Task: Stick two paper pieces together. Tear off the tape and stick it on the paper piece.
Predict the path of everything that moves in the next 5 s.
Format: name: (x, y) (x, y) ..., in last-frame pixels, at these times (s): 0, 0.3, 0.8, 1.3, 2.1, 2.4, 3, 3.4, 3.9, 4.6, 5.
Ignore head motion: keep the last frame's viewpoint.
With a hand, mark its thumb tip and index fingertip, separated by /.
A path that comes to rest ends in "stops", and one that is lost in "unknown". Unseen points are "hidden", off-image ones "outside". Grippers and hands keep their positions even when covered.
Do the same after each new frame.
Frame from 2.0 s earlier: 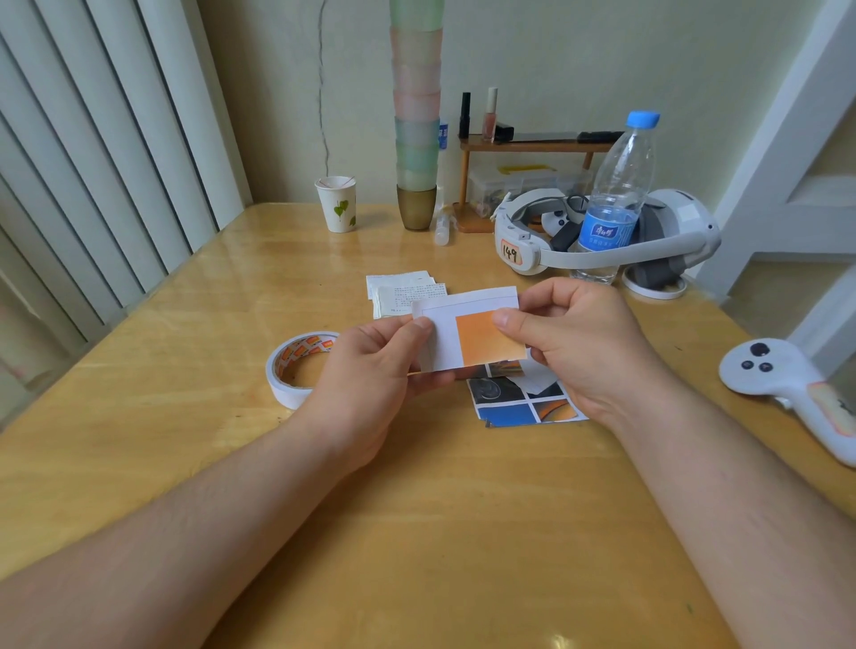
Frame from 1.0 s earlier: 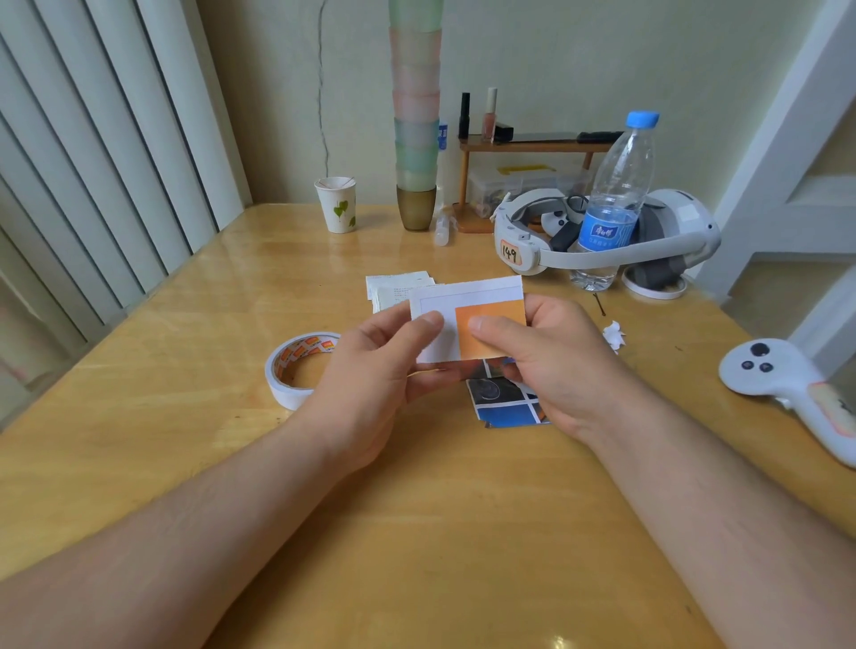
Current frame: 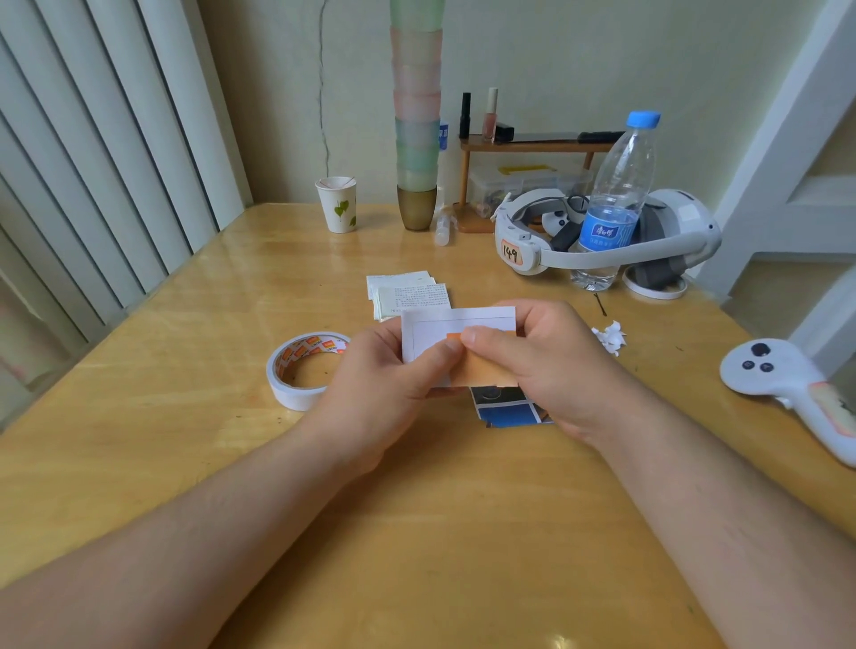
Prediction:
white paper piece with orange square: (459, 347) (458, 356) (465, 359) (470, 357) (469, 336) (460, 332) (471, 309) (472, 301) (482, 233) (423, 292) (424, 296)
left hand: (454, 342)/(464, 326) (456, 353)/(453, 333) (454, 332)/(456, 357) (455, 329)/(461, 351) (465, 348)/(471, 342) (455, 342)/(457, 355) (435, 335)/(451, 357) (429, 321)/(436, 333) (417, 266)/(425, 278) (385, 300)/(378, 300) (399, 285)/(378, 290)
right hand: (462, 333)/(453, 326) (459, 339)/(459, 341) (464, 349)/(469, 351) (460, 326)/(473, 343) (468, 322)/(468, 321) (463, 322)/(456, 329) (495, 312)/(508, 338) (505, 298)/(506, 320) (497, 312)/(492, 305) (489, 337)/(478, 303) (490, 338)/(478, 309)

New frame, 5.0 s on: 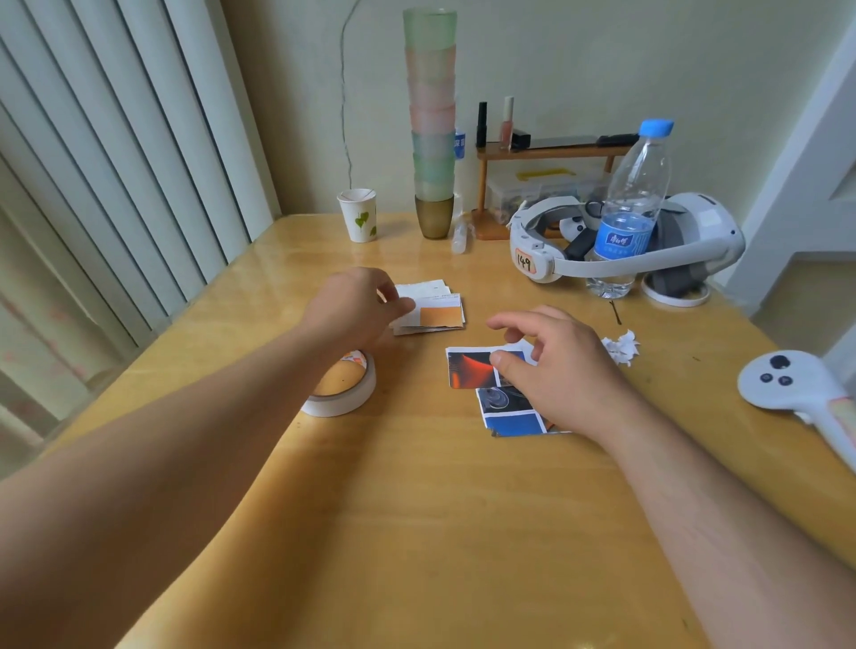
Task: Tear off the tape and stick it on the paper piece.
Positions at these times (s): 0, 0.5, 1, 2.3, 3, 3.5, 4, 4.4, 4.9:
white paper piece with orange square: (429, 312) (411, 326) stops
roll of white double-sided tape: (337, 381) (340, 380) (415, 354) (418, 327) (416, 330) (418, 329) (413, 335) (407, 338) (404, 336)
left hand: (412, 297)/(393, 301) (355, 419)/(367, 359) (408, 390)/(414, 348) (465, 360)/(468, 347) (452, 342)/(445, 328) (450, 339)/(448, 316) (446, 330)/(444, 321) (443, 323)/(444, 326) (455, 326)/(457, 337)
right hand: (498, 349)/(486, 321) (493, 352)/(480, 327) (461, 371)/(442, 296) (469, 335)/(466, 321) (470, 334)/(466, 312) (473, 336)/(467, 343) (468, 332)/(459, 326) (470, 326)/(467, 332) (474, 320)/(467, 331)

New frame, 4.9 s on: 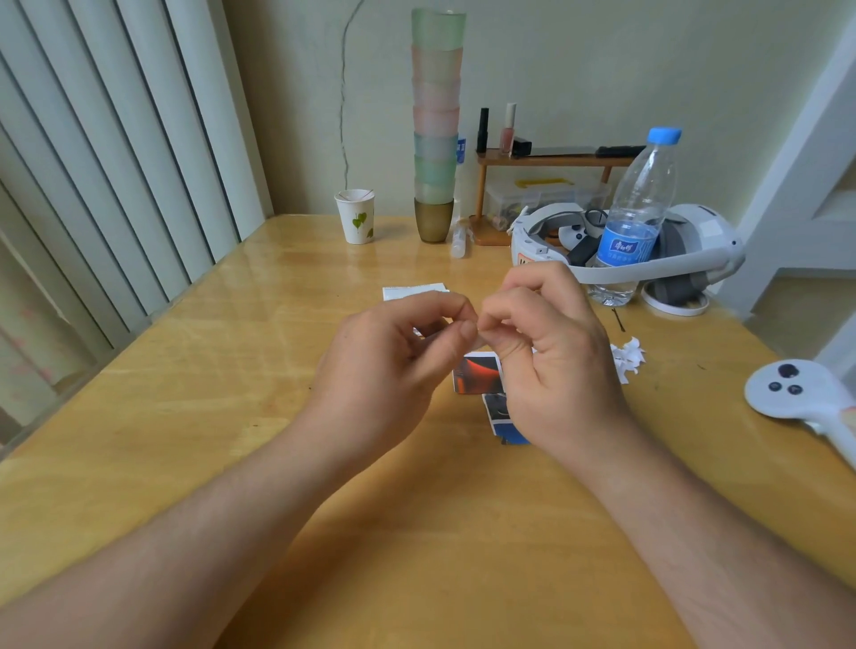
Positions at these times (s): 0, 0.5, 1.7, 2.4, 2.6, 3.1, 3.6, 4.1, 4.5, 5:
roll of white double-sided tape: (428, 331) (429, 315) (334, 337) (310, 348) stops
small white piece of tape: hidden (465, 324) (471, 347) (489, 313) (484, 313) (475, 312) (472, 306) (483, 325) (474, 328) (472, 329)
left hand: (471, 326)/(473, 337) (443, 308)/(449, 311) (339, 339)/(330, 363) (457, 357)/(495, 316) (463, 357)/(502, 315) (461, 339)/(490, 314) (451, 338)/(481, 314) (448, 331)/(493, 335) (446, 326)/(488, 342) (452, 324)/(496, 347)
right hand: (489, 320)/(482, 331) (470, 339)/(466, 342) (470, 355)/(465, 351) (495, 318)/(490, 307) (490, 322)/(485, 309) (483, 319)/(479, 308) (492, 306)/(475, 295) (501, 292)/(482, 303) (487, 323)/(480, 317) (481, 328)/(489, 322)

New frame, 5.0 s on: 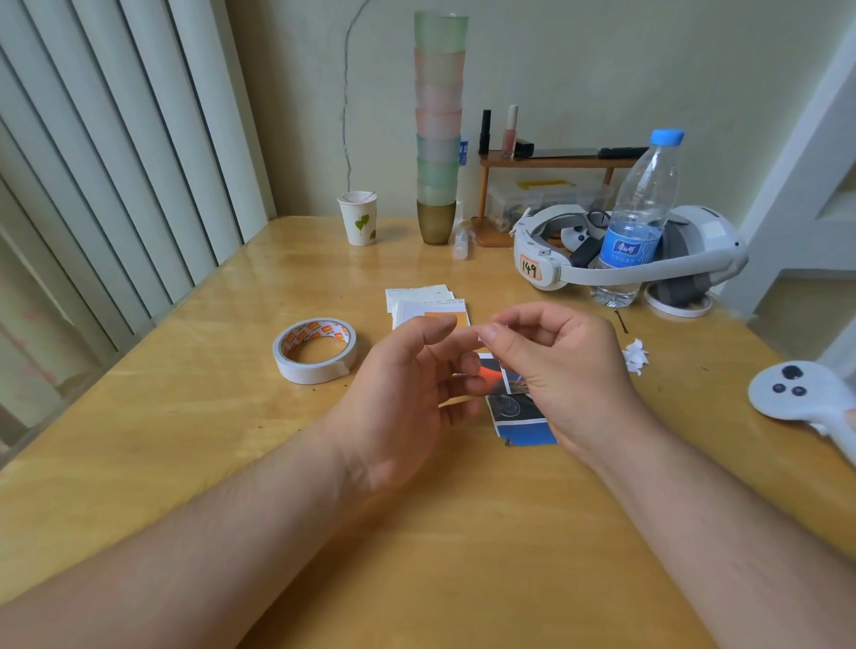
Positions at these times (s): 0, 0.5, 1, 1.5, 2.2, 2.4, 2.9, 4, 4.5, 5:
small white piece of tape: (476, 331) (485, 331) (489, 337) (491, 332) (487, 328) (488, 323) hidden hidden hidden (493, 323)
left hand: (456, 326)/(500, 349) (431, 300)/(497, 342) (423, 294)/(498, 343) (422, 291)/(509, 340) (436, 292)/(509, 342) (439, 293)/(518, 334) (445, 296)/(524, 332) (450, 299)/(526, 333) (442, 298)/(519, 332) (437, 294)/(511, 326)
right hand: (485, 330)/(493, 324) (501, 310)/(505, 290) (509, 306)/(494, 304) (484, 338)/(489, 316) (494, 334)/(495, 327) (500, 328)/(498, 325) (503, 326)/(498, 332) (506, 325)/(502, 328) (510, 329)/(508, 333) (500, 331)/(494, 339)

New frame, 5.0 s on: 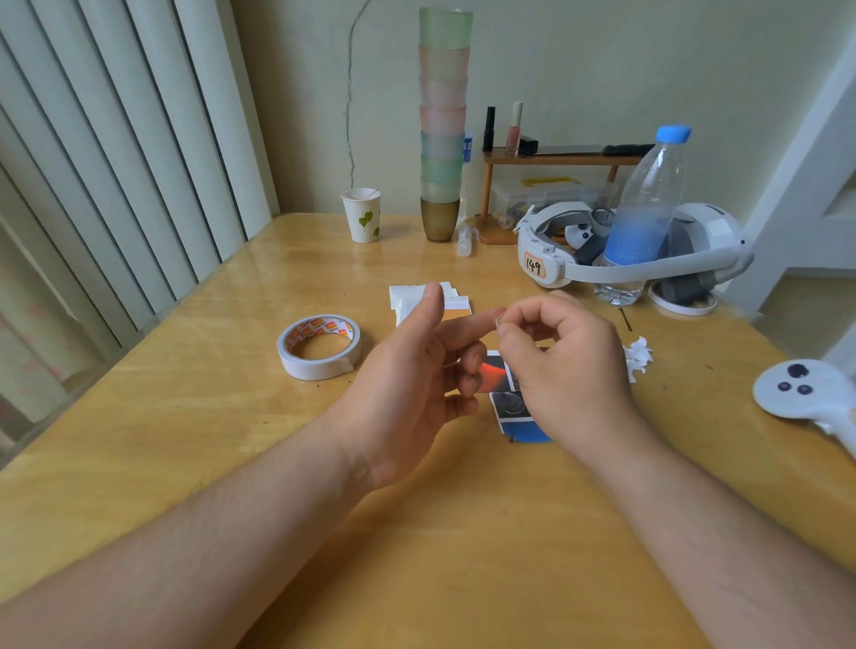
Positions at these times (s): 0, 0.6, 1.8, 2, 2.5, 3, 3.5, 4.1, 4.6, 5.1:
small white piece of tape: (498, 320) hidden hidden (505, 311) (502, 311) (499, 309) (507, 305) (510, 300) (511, 320) (512, 321)
left hand: (443, 290)/(516, 323) (448, 289)/(527, 325) (455, 292)/(531, 320) (448, 288)/(527, 320) (428, 280)/(515, 316) (436, 284)/(514, 312) (449, 286)/(519, 307) (449, 288)/(515, 298) (456, 304)/(512, 300) (454, 302)/(514, 303)
right hand: (505, 328)/(499, 336) (511, 325)/(505, 330) (518, 319)/(512, 325) (517, 319)/(515, 323) (508, 313)/(503, 320) (499, 324)/(501, 322) (508, 307)/(505, 322) (535, 306)/(518, 319) (512, 315)/(512, 325) (511, 317)/(510, 327)

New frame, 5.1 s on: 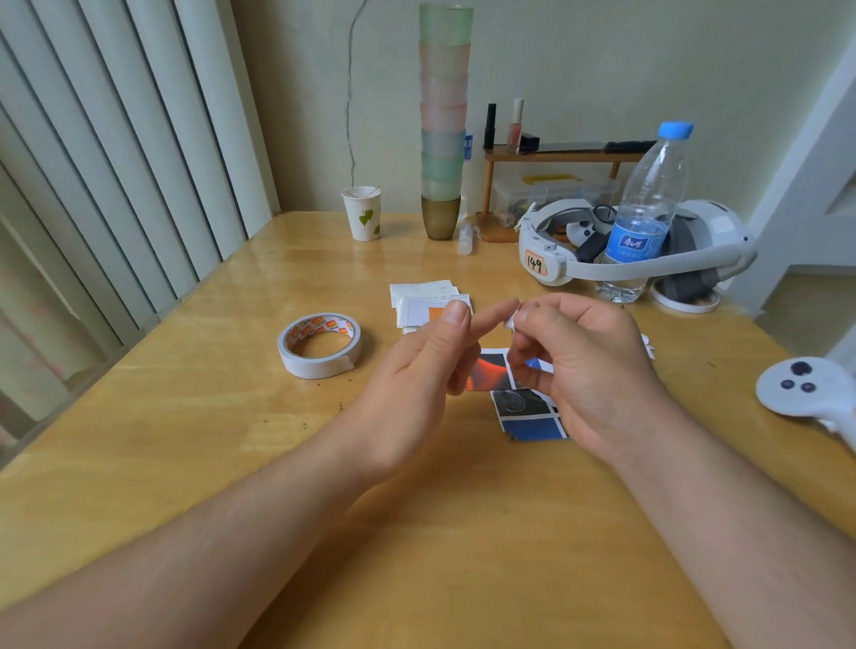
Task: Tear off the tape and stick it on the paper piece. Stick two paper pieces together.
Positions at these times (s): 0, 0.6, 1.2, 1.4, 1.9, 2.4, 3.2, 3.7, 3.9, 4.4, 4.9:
small white piece of tape: (512, 318) (496, 302) (514, 317) (517, 313) (534, 295) (622, 346) hidden hidden hidden hidden hidden
paper piece with red and blue pictures: (498, 369) (498, 369) (498, 369) (498, 369) (498, 369) (498, 369) (508, 371) (505, 370) (503, 345) (518, 339) (529, 341)
left hand: (454, 300)/(515, 301) (452, 324)/(511, 299) (466, 362)/(525, 311) (472, 366)/(529, 309) (465, 345)/(508, 282) (474, 380)/(500, 326) (477, 376)/(487, 301) (487, 384)/(492, 296) (475, 353)/(467, 264) (480, 346)/(480, 271) (488, 361)/(503, 319)
right hand: (511, 315)/(511, 325) (507, 321)/(512, 331) (514, 316)/(514, 324) (513, 314)/(515, 322) (535, 306)/(538, 310) (639, 337)/(624, 343) (504, 368)/(509, 359) (495, 383)/(504, 358) (505, 353)/(513, 294) (521, 317)/(512, 318) (526, 320)/(519, 324)

